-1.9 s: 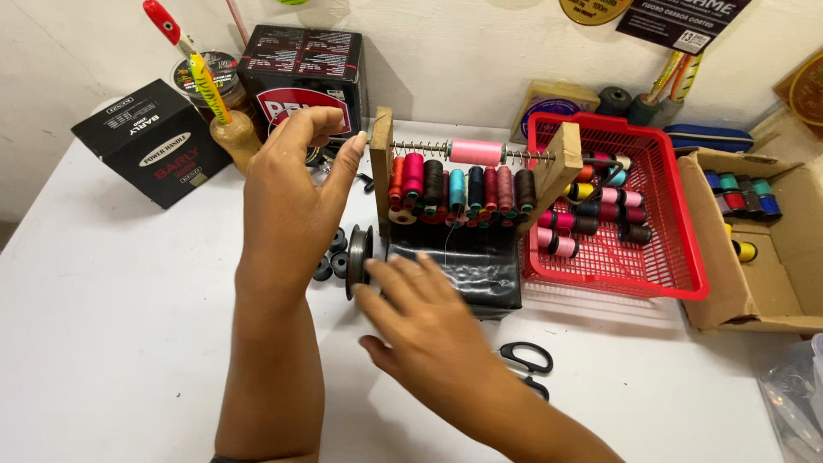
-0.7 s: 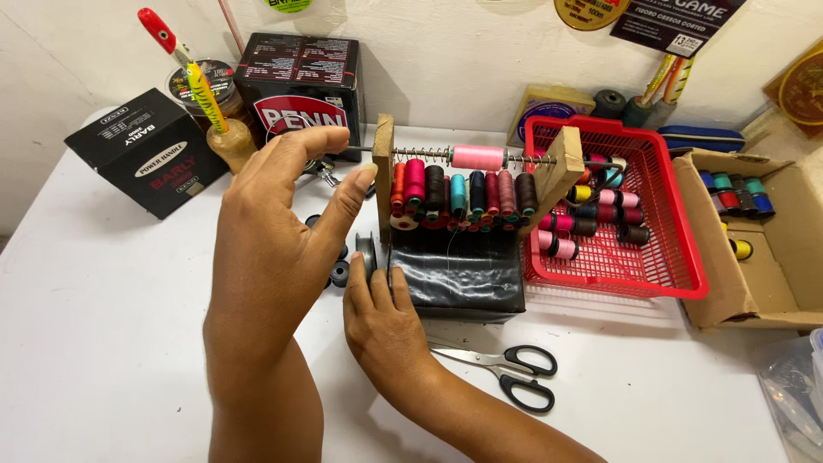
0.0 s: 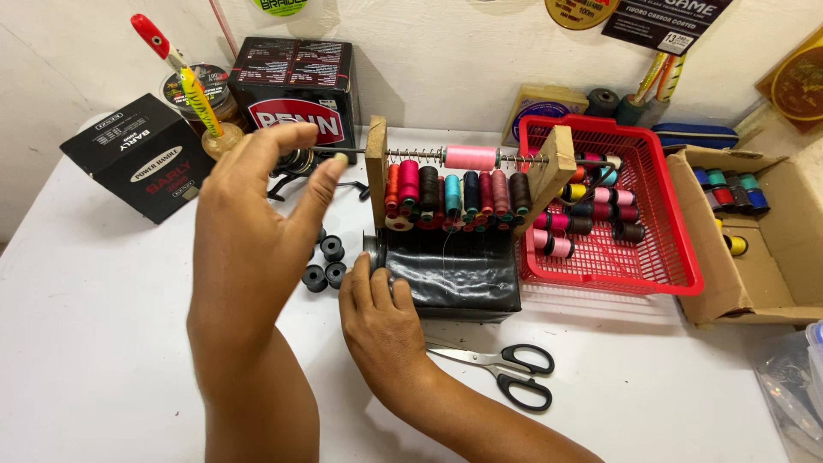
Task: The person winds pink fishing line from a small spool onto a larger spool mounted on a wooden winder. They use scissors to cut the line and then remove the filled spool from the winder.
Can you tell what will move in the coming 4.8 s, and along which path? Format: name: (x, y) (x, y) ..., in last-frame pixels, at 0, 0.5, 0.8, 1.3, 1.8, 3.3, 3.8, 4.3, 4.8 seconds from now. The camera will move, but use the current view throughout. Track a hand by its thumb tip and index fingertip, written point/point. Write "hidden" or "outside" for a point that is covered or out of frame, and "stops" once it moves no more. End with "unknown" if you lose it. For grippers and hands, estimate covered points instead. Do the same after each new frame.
metal rod with crank handle: (508, 158) (508, 158) (508, 158) (508, 158) (517, 158) (542, 152) stops
wide gray fishing line spool: (370, 261) (367, 260) (365, 260) (374, 256) (384, 250) stops
left hand: (337, 160)/(320, 135) (329, 158)/(312, 134) (340, 161)/(325, 137) (444, 170)/(438, 138) (400, 159)/(373, 120) (460, 185)/(461, 153) (474, 221)/(472, 189) (478, 224)/(474, 191) (483, 229)/(477, 195)
right hand: (362, 294)/(354, 271) (358, 297)/(348, 270) (354, 299)/(355, 258) (638, 164)/(648, 140) (617, 164)/(605, 173) (513, 177)/(510, 153) (510, 179)/(491, 154) (510, 187)/(489, 157) (508, 183)/(491, 151)

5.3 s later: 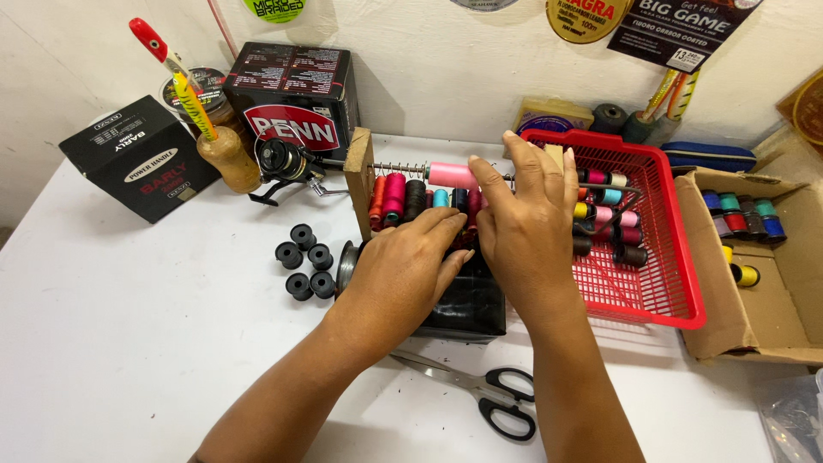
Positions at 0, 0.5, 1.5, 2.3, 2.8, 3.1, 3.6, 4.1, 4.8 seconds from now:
metal rod with crank handle: (504, 177) (504, 177) (504, 177) (504, 177) (504, 177) (504, 177) (504, 177) (504, 177) (525, 182)
left hand: (466, 255)/(463, 217) (470, 259)/(464, 227) (458, 244)/(454, 212) (458, 238)/(456, 201) (455, 236)/(453, 195) (456, 237)/(451, 204) (409, 179)/(411, 159) (444, 195)/(439, 154) (435, 200)/(426, 143)
right hand: (489, 203)/(473, 164) (488, 203)/(474, 160) (496, 205)/(477, 158) (495, 204)/(476, 172) (493, 205)/(473, 170) (492, 207)/(473, 165) (660, 200)/(657, 142) (675, 211)/(664, 193) (645, 194)/(632, 187)

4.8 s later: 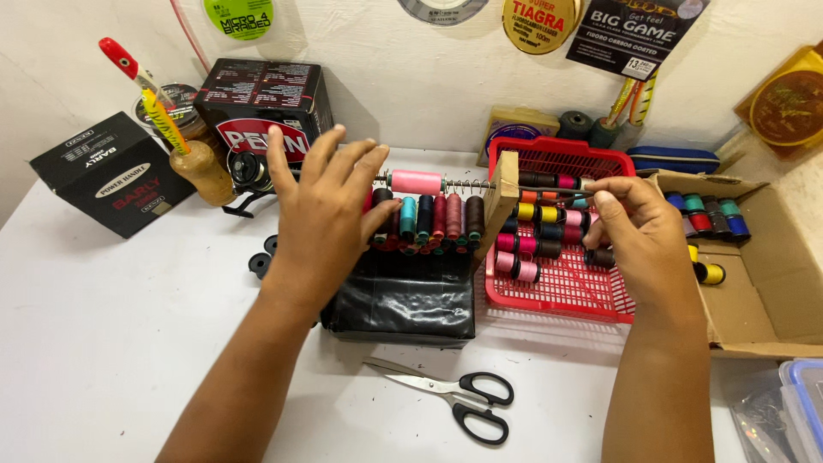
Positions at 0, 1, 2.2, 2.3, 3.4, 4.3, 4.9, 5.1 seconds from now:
metal rod with crank handle: (460, 184) (482, 182) (527, 186) (531, 186) (532, 188) (542, 189) stops
metal coil spring: hidden (375, 180) (372, 180) (373, 180) (358, 180) (357, 221) (417, 297) (418, 297)
small metal washer: (388, 180) (389, 180) (387, 180) (387, 179) (380, 178) (383, 214) (412, 261) (420, 275)
left hand: (397, 206)/(383, 150) (390, 195)/(388, 168) (387, 193)/(389, 170) (387, 193)/(389, 171) (389, 195)/(386, 163) (390, 235)/(393, 195) (430, 310)/(415, 301) (429, 315)/(416, 295)
right hand: (600, 194)/(588, 188) (626, 196)/(618, 193) (694, 198)/(686, 197) stops

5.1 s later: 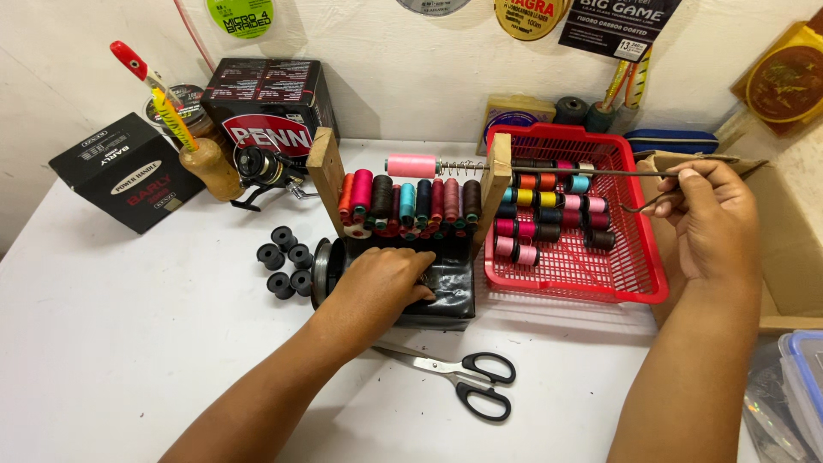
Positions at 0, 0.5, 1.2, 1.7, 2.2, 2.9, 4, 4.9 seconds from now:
pink thread spool with green core: (411, 165) (411, 165) (411, 165) (394, 163) (367, 163) (333, 156) (104, 160) (51, 149)
metal rod with crank handle: (536, 170) (537, 171) (537, 170) (536, 171) (539, 170) (540, 173) (497, 171) (497, 171)
metal coil spring: (419, 279) (416, 279) (401, 283) stops
small metal washer: (420, 255) (437, 282) stops
left hand: (431, 297)/(418, 278) (417, 295)/(417, 273) (411, 205)/(401, 178) (402, 162)/(395, 160) (371, 169)/(368, 155) (345, 172)/(337, 142) (139, 181)/(79, 143) (74, 186)/(38, 131)
right hand: (681, 172)/(675, 175) (680, 173)/(675, 175) (681, 172)/(676, 176) (679, 173)/(672, 176) (682, 174)/(675, 177) (683, 172)/(676, 172) (345, 399)/(346, 399) (358, 365)/(362, 365)

